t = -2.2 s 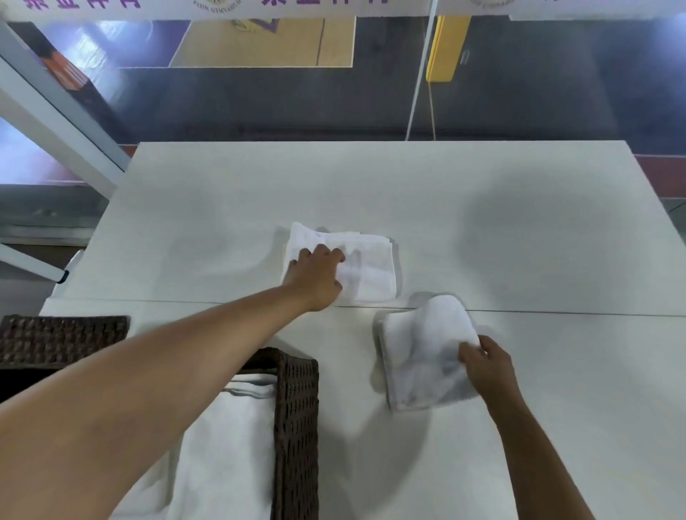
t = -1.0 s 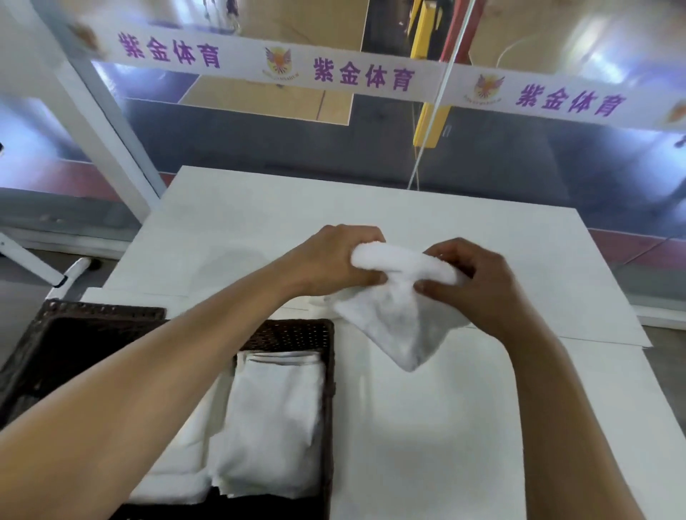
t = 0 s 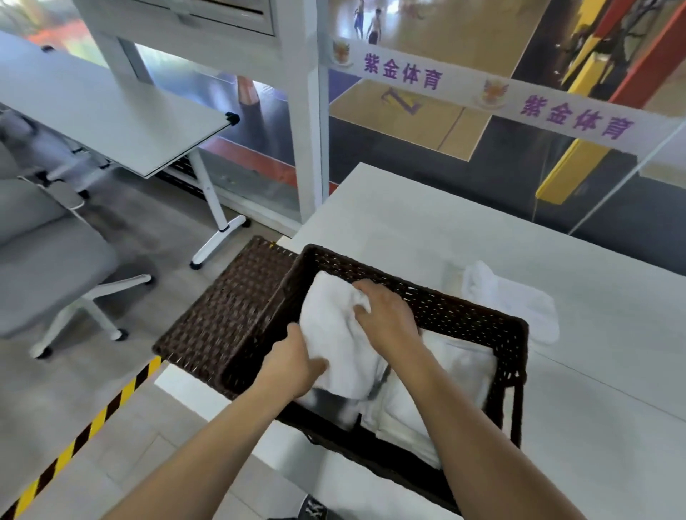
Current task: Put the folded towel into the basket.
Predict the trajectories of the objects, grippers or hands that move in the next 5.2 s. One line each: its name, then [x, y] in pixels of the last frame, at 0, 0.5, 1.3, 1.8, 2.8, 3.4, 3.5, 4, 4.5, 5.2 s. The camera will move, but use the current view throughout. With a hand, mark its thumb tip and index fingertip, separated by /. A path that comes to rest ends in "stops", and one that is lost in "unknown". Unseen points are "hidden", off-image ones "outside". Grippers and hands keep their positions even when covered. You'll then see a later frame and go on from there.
folded white towel: [340, 335] [339, 331] [340, 351] [340, 351] [340, 351] [340, 351] [340, 351] [340, 351] [340, 351] hidden
folded white towel: [512, 302] [512, 302] [512, 302] [512, 302] [511, 304] [576, 271] [578, 268] [472, 316] [381, 371] [332, 335]
left hand: [321, 358]/[298, 335] [307, 364]/[330, 325] [354, 335]/[363, 318] [519, 294]/[526, 287] [489, 296]/[473, 293] [529, 272]/[520, 258] [541, 268]/[525, 250] [432, 324]/[416, 290] [356, 383]/[330, 366] [296, 362]/[292, 334]
right hand: [358, 304]/[355, 281] [339, 353]/[352, 313] [393, 335]/[392, 305] [539, 331]/[548, 307] [543, 322]/[543, 332] [617, 308]/[623, 298] [621, 313]/[629, 298] [540, 345]/[532, 320] [423, 328]/[418, 313] [347, 329]/[347, 303]

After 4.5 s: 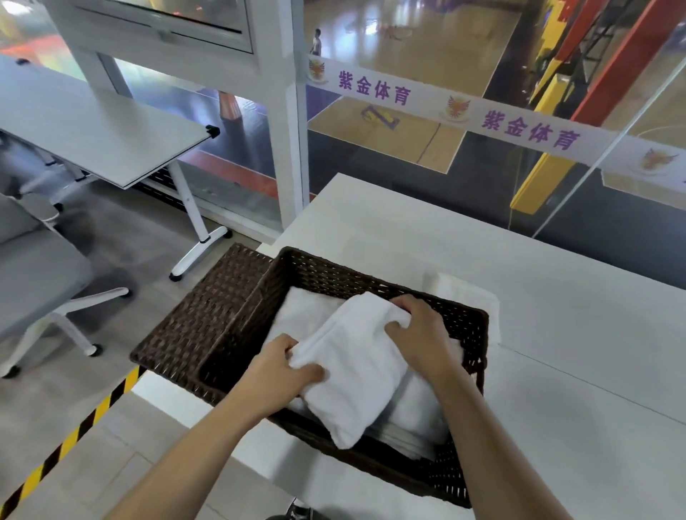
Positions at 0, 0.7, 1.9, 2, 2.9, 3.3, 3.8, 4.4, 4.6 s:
folded white towel: [354, 362] [309, 332] [315, 325] stops
folded cream towel: [466, 300] [466, 300] [466, 300] [466, 300] [489, 321] [506, 334] [547, 282] [419, 355] [409, 365]
left hand: [328, 371]/[305, 358] [274, 360]/[270, 333] [432, 286]/[439, 282] [455, 281]/[460, 277] [462, 313]/[455, 293] [486, 333]/[474, 327] [521, 272]/[505, 254] [393, 370]/[399, 329] [389, 391]/[397, 348]
right hand: [391, 320]/[387, 307] [323, 327]/[323, 303] [475, 285]/[476, 262] [497, 297]/[498, 276] [502, 337]/[509, 334] [520, 344]/[525, 351] [572, 294]/[577, 288] [449, 368]/[467, 341] [423, 387]/[433, 348]

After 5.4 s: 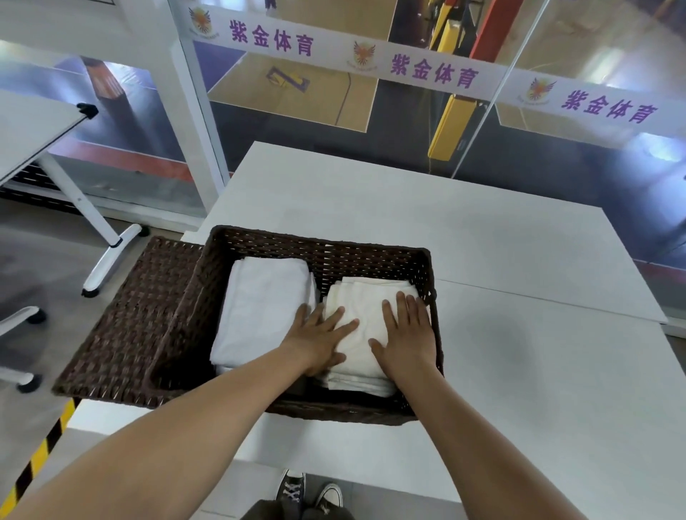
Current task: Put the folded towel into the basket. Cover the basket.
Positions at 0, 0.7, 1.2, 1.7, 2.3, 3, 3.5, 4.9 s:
brown woven basket lid: [129, 322] [129, 322] [129, 322] [129, 322] [203, 362] [189, 384] [236, 342] [319, 300]
left hand: [344, 351]/[354, 316] [253, 333]/[261, 310] [77, 332]/[87, 308] [99, 410]/[120, 374] outside/[100, 471] outside/[10, 412] outside [167, 305]/[181, 294]
right hand: [371, 330]/[390, 294] [310, 309]/[313, 277] [114, 297]/[129, 260] [127, 415]/[146, 386] [131, 472]/[129, 474] [56, 415]/[51, 413] [159, 384]/[143, 372] [432, 321]/[437, 300]

